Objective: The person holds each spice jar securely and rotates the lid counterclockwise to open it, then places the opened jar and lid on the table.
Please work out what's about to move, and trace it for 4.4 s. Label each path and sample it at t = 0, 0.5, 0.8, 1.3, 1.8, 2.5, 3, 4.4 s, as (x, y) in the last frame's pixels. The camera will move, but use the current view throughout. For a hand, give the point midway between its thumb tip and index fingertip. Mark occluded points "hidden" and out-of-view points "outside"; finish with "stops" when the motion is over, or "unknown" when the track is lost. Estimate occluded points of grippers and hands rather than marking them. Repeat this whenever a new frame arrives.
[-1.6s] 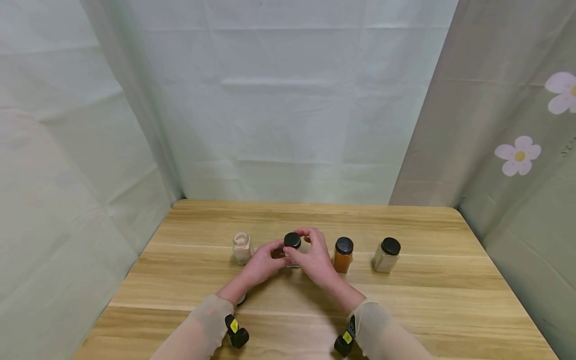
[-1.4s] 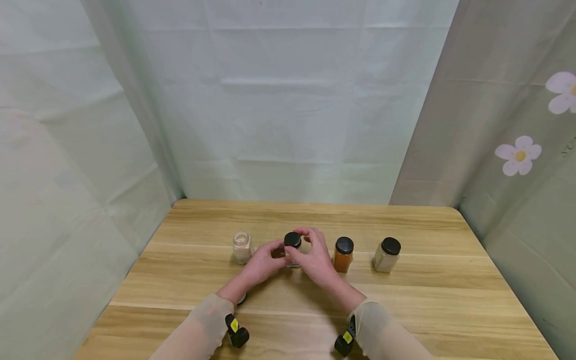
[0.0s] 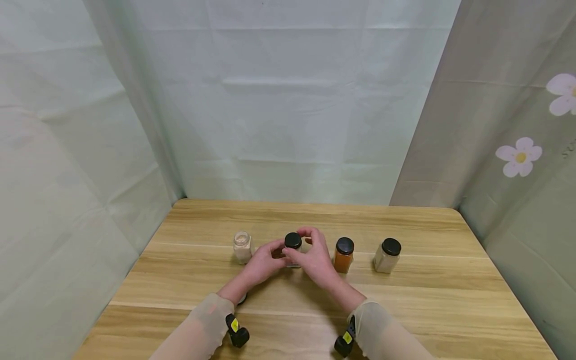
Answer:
black lid of the white spice jar: (292, 240) (293, 240) (293, 240) (293, 238) (295, 235) (304, 237) (304, 261) (294, 291)
right hand: (280, 241) (281, 240) (280, 240) (282, 238) (282, 235) (293, 237) (290, 262) (278, 293)

